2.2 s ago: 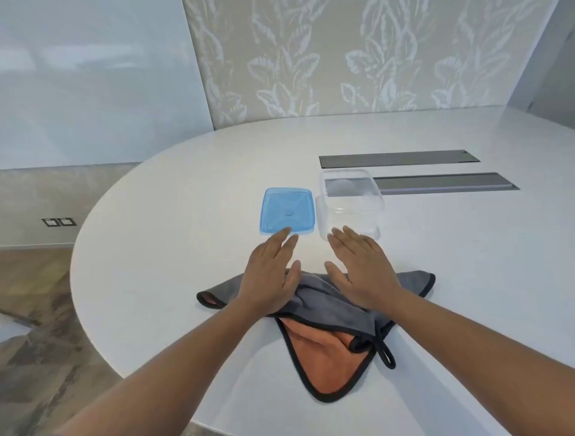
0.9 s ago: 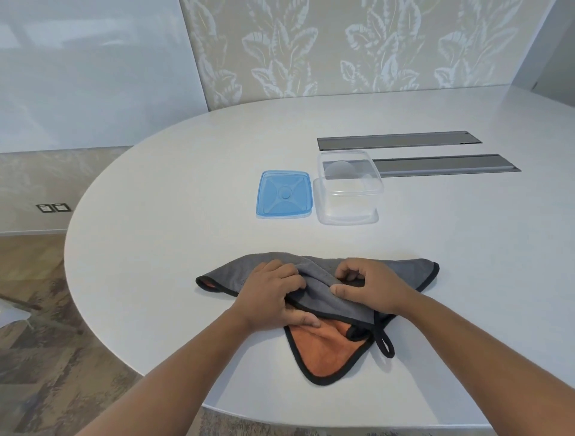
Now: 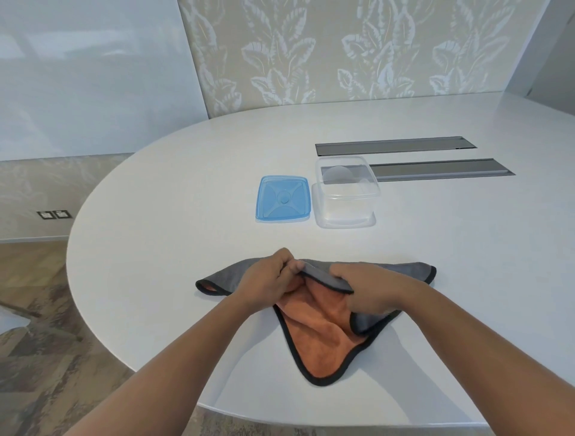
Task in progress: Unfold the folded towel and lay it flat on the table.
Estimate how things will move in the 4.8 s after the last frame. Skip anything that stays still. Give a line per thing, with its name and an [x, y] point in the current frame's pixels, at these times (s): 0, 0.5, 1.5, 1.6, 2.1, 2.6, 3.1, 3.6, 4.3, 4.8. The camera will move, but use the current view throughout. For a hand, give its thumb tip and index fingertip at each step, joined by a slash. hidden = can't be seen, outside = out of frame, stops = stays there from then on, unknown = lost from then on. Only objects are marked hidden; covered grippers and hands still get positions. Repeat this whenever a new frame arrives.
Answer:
gray and orange towel with black trim: [319, 306] [324, 295] [336, 325] [336, 324] [333, 317] [332, 316] [331, 315] [318, 315] [321, 314] [324, 308]
left hand: [303, 260]/[289, 273] [286, 261]/[281, 256] [283, 362]/[319, 284] [300, 349]/[321, 285] [324, 323]/[309, 253] [278, 252]/[270, 236] [246, 256]/[222, 227] [239, 254]/[241, 249] [307, 277]/[292, 242] [315, 270]/[298, 235]
right hand: [349, 303]/[343, 291] [358, 242]/[352, 234] [396, 233]/[404, 222] [394, 238]/[406, 225] [341, 270]/[350, 266] [343, 269]/[352, 248] [341, 268]/[350, 246] [341, 267]/[350, 245] [345, 263]/[358, 240] [347, 254]/[360, 232]

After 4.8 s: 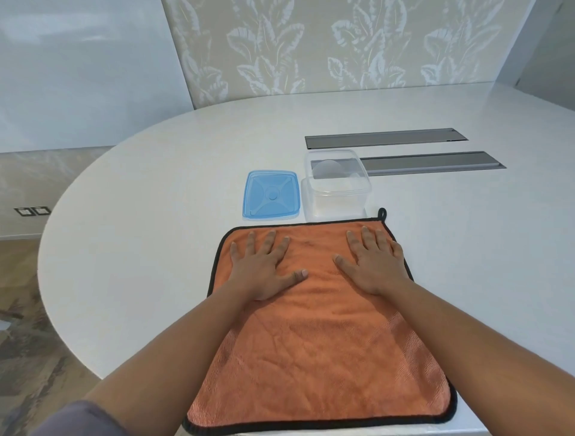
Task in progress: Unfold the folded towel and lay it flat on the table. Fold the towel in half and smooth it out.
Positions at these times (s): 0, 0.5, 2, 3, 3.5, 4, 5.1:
gray and orange towel with black trim: [314, 310] [314, 307] [312, 296] [310, 303] [309, 307] [311, 286] [308, 277]
left hand: [304, 271]/[286, 234] [287, 250]/[275, 236] [236, 212]/[237, 211] [222, 274]/[223, 266] [268, 272]/[269, 272] [292, 277]/[289, 249] [223, 238]/[224, 247]
right hand: [337, 254]/[351, 229] [341, 252]/[353, 232] [391, 205]/[383, 209] [397, 282]/[399, 279] [361, 284]/[362, 274] [345, 287]/[350, 251] [390, 260]/[401, 256]

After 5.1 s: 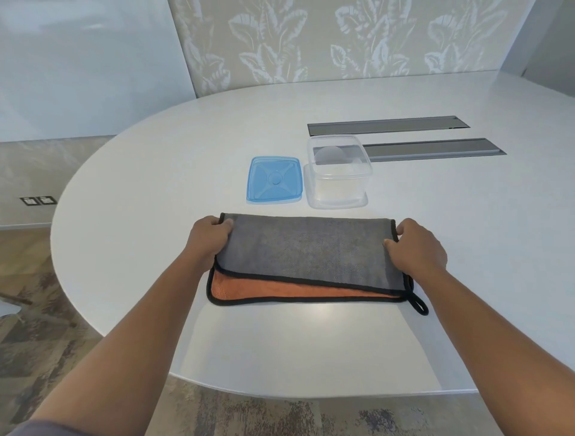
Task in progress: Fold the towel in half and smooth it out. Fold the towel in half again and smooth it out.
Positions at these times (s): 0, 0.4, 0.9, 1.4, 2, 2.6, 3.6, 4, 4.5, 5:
left hand: [229, 219]/[230, 227] [220, 217]/[226, 224] [226, 241]/[226, 249] [228, 256]/[225, 256] [222, 234]/[235, 227] [230, 242]/[226, 241] [295, 265]/[286, 235] [315, 248]/[317, 232] [288, 251]/[280, 225] [282, 268]/[264, 226]
right hand: [390, 240]/[400, 237] [400, 210]/[394, 217] [383, 248]/[377, 239] [385, 246]/[384, 233] [398, 236]/[383, 218] [396, 237]/[384, 221] [335, 255]/[342, 229] [325, 248]/[323, 227] [346, 241]/[362, 220] [311, 236]/[328, 213]

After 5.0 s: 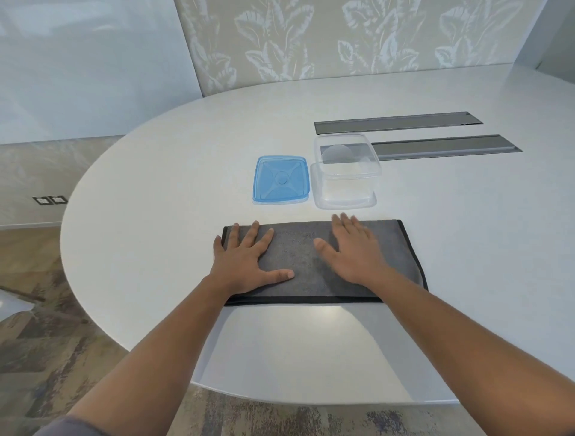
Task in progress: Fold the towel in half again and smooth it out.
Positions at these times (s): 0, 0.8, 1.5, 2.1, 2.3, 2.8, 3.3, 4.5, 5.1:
gray and orange towel with black trim: [316, 262] [321, 262] [319, 263] [330, 256] [338, 253] [354, 250] [374, 261] [366, 263] [358, 262]
left hand: [289, 270]/[270, 227] [254, 224]/[227, 216] [239, 217]/[231, 221] [251, 191]/[255, 202] [267, 177]/[267, 188] [357, 173]/[351, 190] [380, 253]/[372, 227] [361, 248]/[355, 222] [361, 263]/[357, 231]
right hand: [318, 238]/[335, 214] [289, 230]/[303, 213] [291, 237]/[301, 215] [291, 228]/[299, 213] [298, 214]/[289, 212] [359, 183]/[339, 206] [401, 242]/[391, 236] [380, 227]/[389, 201] [363, 240]/[375, 220]

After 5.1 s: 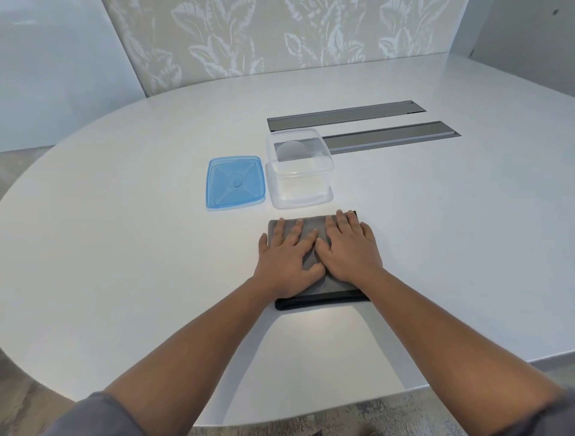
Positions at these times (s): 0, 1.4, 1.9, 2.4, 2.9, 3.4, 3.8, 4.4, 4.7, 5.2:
gray and orange towel with black trim: [319, 261] [296, 253] [302, 255] [287, 261] [307, 255] stops
left hand: [320, 262]/[314, 229] [269, 252]/[265, 242] [272, 244]/[267, 229] [279, 240]/[267, 213] [304, 240]/[296, 212] [321, 247]/[309, 221] [322, 263]/[315, 224] [315, 248]/[315, 212] [316, 248]/[316, 212] [303, 235]/[298, 211]
right hand: [321, 237]/[332, 215] [284, 229]/[284, 209] [275, 235]/[269, 213] [280, 223]/[264, 225] [307, 230]/[297, 226] [312, 227]/[316, 206] [294, 234]/[296, 225] [303, 233]/[306, 208] [298, 236]/[304, 209] [312, 238]/[317, 224]

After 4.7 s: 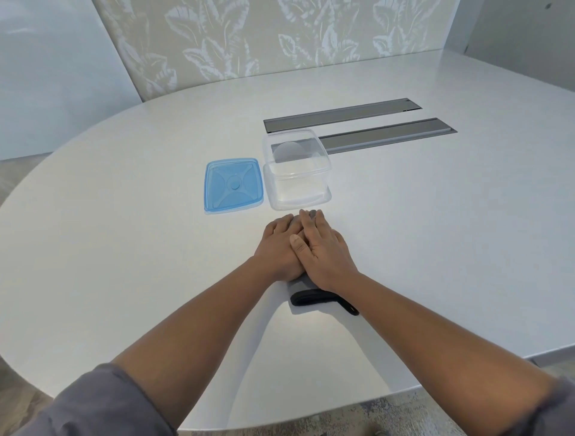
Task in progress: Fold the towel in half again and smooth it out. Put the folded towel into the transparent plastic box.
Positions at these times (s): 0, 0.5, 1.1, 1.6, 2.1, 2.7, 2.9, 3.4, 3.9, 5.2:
gray and orange towel with black trim: [307, 258] [306, 257] [306, 253] [302, 227] [296, 169] [289, 117] [291, 133] [295, 158] [297, 168] [297, 170]
left hand: [315, 249]/[314, 212] [302, 236]/[297, 212] [308, 233]/[301, 235] [294, 206]/[293, 205] [287, 154]/[285, 156] [282, 115]/[277, 111] [284, 125]/[278, 120] [284, 149]/[280, 115] [296, 166]/[293, 159] [298, 158]/[296, 159]
right hand: [296, 237]/[302, 210] [311, 239]/[315, 224] [319, 240]/[319, 229] [305, 210]/[305, 217] [305, 155]/[303, 161] [299, 111]/[301, 110] [299, 124]/[304, 118] [304, 145]/[307, 135] [303, 163]/[307, 163] [314, 163]/[320, 138]

